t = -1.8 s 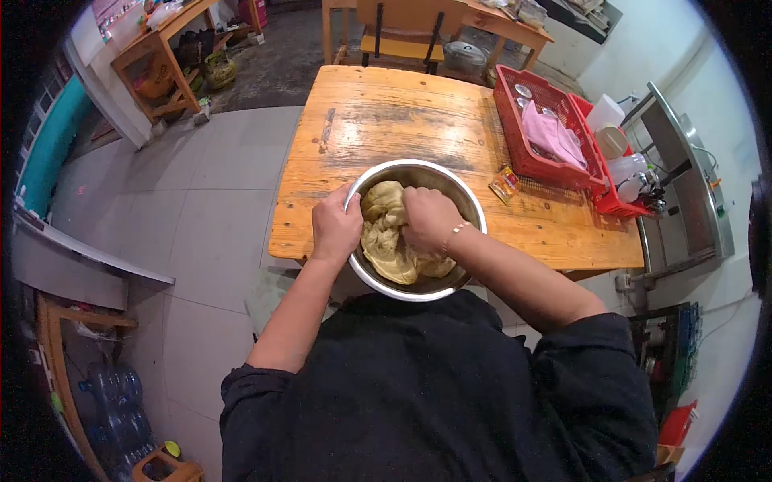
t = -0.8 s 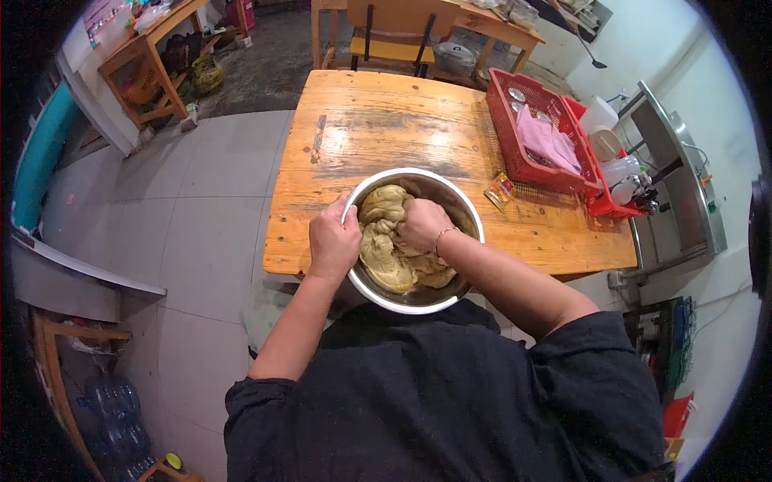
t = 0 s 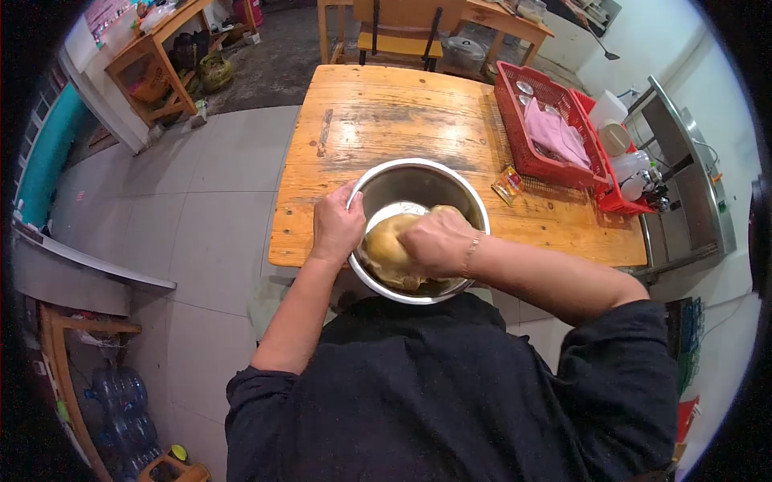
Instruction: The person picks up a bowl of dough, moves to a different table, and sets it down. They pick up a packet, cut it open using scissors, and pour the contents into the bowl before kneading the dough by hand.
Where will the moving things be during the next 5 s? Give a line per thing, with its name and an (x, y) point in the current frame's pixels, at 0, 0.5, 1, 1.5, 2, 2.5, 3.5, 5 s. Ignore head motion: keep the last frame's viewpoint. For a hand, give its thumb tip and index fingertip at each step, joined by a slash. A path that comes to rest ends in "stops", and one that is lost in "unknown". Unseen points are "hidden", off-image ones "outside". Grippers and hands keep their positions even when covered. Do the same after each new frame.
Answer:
yellowish lump of dough: (405, 247) (404, 237) (406, 235) (406, 243) (416, 250) (399, 242) (427, 241) (400, 224)
right hand: (412, 262)/(419, 251) (411, 240)/(415, 238) (404, 219)/(413, 215) (386, 236)/(393, 218) (440, 249)/(440, 247) (398, 215)/(400, 213) (448, 259)/(453, 247) (412, 234)/(412, 231)

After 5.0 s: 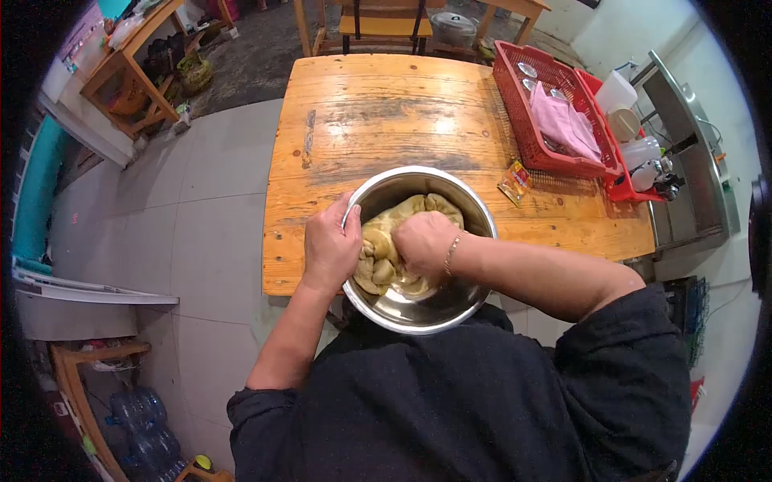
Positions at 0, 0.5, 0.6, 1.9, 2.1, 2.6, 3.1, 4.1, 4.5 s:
yellowish lump of dough: (401, 245) (406, 243) (406, 241) (415, 259) (412, 266) (426, 239) (413, 242) (407, 267) (410, 248)
right hand: (414, 256)/(415, 251) (433, 225)/(436, 206) (431, 229)/(449, 212) (407, 245)/(403, 220) (392, 268)/(381, 247) (429, 226)/(420, 202) (425, 287)/(431, 270) (416, 272)/(416, 252) (408, 235)/(406, 209)

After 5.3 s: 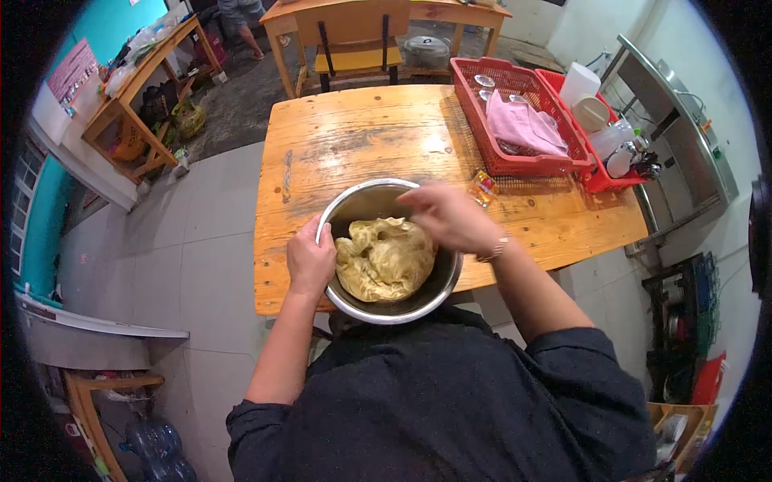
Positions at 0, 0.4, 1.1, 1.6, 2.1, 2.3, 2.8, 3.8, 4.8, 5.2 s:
small orange and red packet: (482, 189) (480, 192) (480, 183) (515, 159) (351, 246) (334, 252) (314, 252) (318, 244) (340, 238) (345, 244)
left hand: (327, 225)/(328, 215) (327, 225)/(328, 215) (327, 225)/(327, 215) (330, 223)/(309, 209) (367, 265)/(373, 248) (352, 268)/(357, 255) (336, 265)/(338, 254) (347, 258)/(346, 250) (367, 258)/(367, 248) (373, 262)/(372, 250)
right hand: (419, 216)/(410, 199) (482, 189)/(502, 181) (486, 181)/(496, 182) (522, 152)/(535, 149) (446, 172)/(445, 172) (470, 200)/(481, 187) (496, 199)/(511, 185) (492, 208)/(497, 189) (538, 206)/(537, 188) (521, 196)/(524, 176)

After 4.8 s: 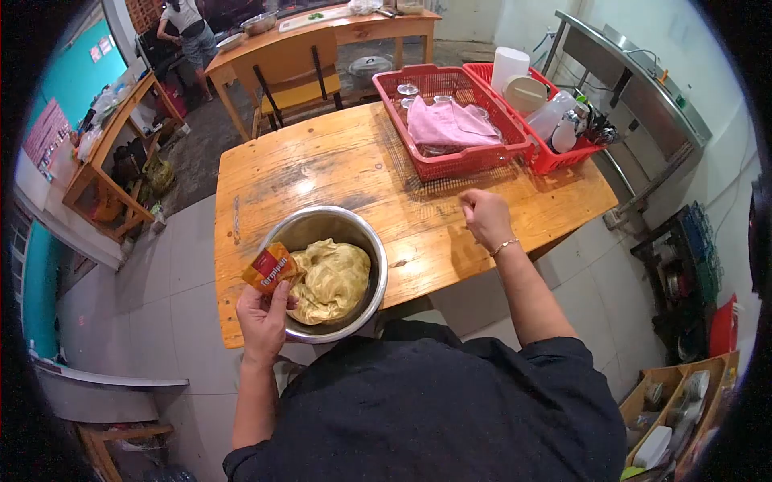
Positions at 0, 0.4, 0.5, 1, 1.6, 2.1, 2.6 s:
stainless steel mixing bowl: (321, 274) (321, 274) (321, 274) (321, 274) (319, 274) (319, 234) (321, 230)
small orange and red packet: (270, 269) (277, 274) (286, 272) (332, 271) (344, 225) (332, 191) (332, 191)
left hand: (284, 283)/(284, 275) (292, 286)/(291, 276) (299, 283)/(298, 273) (327, 288)/(311, 253) (347, 345)/(290, 275) (352, 294)/(295, 229) (263, 287)/(234, 267)
right hand: (469, 202)/(465, 184) (445, 196)/(445, 175) (414, 214)/(418, 204) (337, 260)/(338, 250) (343, 222)/(353, 209) (376, 205)/(388, 184) (427, 240)/(449, 219)

